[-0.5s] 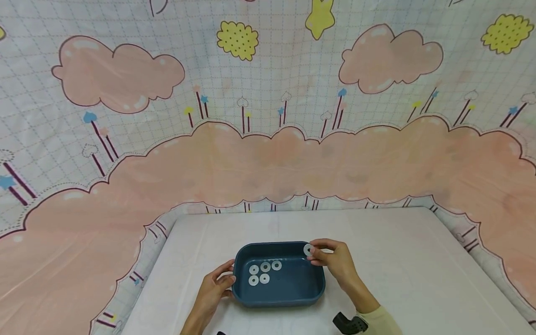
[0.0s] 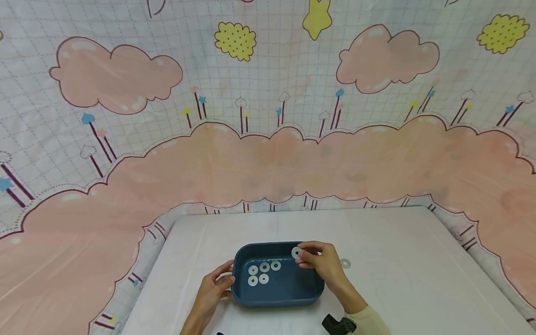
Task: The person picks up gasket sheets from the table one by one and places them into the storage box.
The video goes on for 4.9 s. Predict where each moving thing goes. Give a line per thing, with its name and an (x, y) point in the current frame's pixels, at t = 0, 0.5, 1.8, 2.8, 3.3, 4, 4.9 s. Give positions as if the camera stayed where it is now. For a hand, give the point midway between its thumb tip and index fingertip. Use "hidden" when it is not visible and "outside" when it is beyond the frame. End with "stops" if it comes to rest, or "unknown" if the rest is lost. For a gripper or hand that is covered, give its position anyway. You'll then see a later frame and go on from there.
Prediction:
silver ring gasket: (297, 252) (285, 259) (277, 273) stops
right hand: (294, 249) (281, 255) (273, 269) (276, 268) (279, 257) (296, 248) (333, 248)

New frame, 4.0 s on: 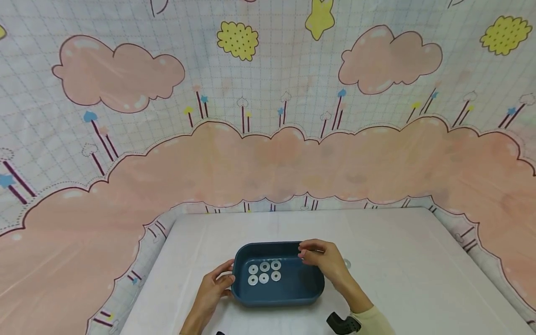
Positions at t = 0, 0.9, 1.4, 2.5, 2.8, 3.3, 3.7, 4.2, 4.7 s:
right hand: (296, 248) (333, 249) (343, 250) (343, 261) (340, 264) (341, 264) (342, 264) (345, 262) (342, 257)

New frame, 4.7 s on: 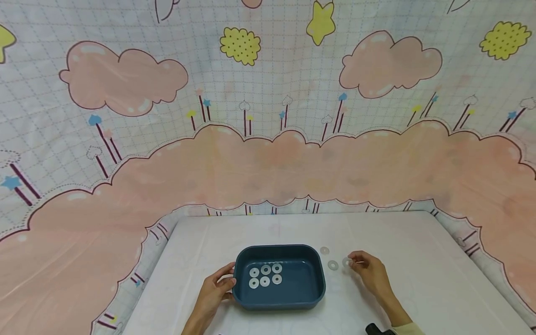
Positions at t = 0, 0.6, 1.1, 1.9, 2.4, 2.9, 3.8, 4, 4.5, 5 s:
silver ring gasket: (348, 263) (342, 259) (330, 257) (306, 258) (293, 263) (277, 267) (265, 280) (263, 282) (259, 288) (256, 294)
right hand: (344, 260) (337, 256) (325, 254) (303, 254) (289, 258) (274, 262) (261, 275) (259, 277) (256, 283) (253, 289)

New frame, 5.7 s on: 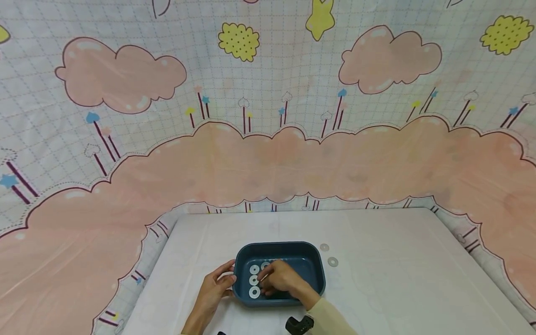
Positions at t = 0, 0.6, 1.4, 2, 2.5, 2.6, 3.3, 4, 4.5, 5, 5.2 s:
right hand: (254, 283) (261, 267) (285, 255) (313, 250) (323, 243) (323, 242) (322, 244) (320, 247) (322, 247) stops

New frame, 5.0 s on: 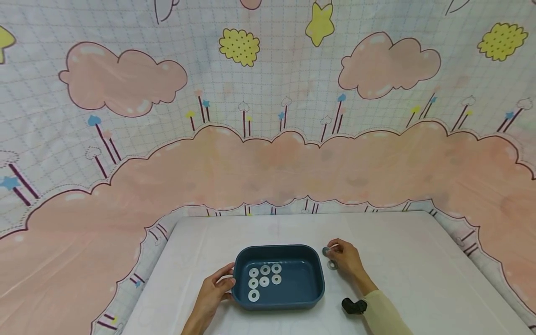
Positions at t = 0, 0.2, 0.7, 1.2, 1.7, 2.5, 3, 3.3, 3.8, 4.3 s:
silver ring gasket: (326, 251) (327, 250) (331, 250) (333, 251) (328, 250) (306, 255) (290, 263) (282, 268) (273, 277) (268, 286)
right hand: (323, 250) (324, 249) (328, 248) (329, 249) (324, 248) (302, 253) (286, 259) (278, 264) (269, 273) (265, 281)

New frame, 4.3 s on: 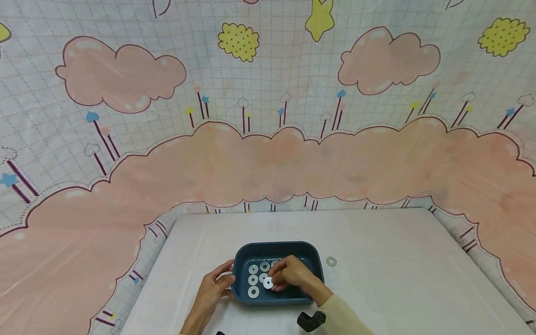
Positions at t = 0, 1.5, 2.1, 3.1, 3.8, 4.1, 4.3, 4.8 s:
right hand: (265, 278) (268, 268) (285, 253) (321, 245) (327, 248) (327, 252) (328, 254) (326, 259)

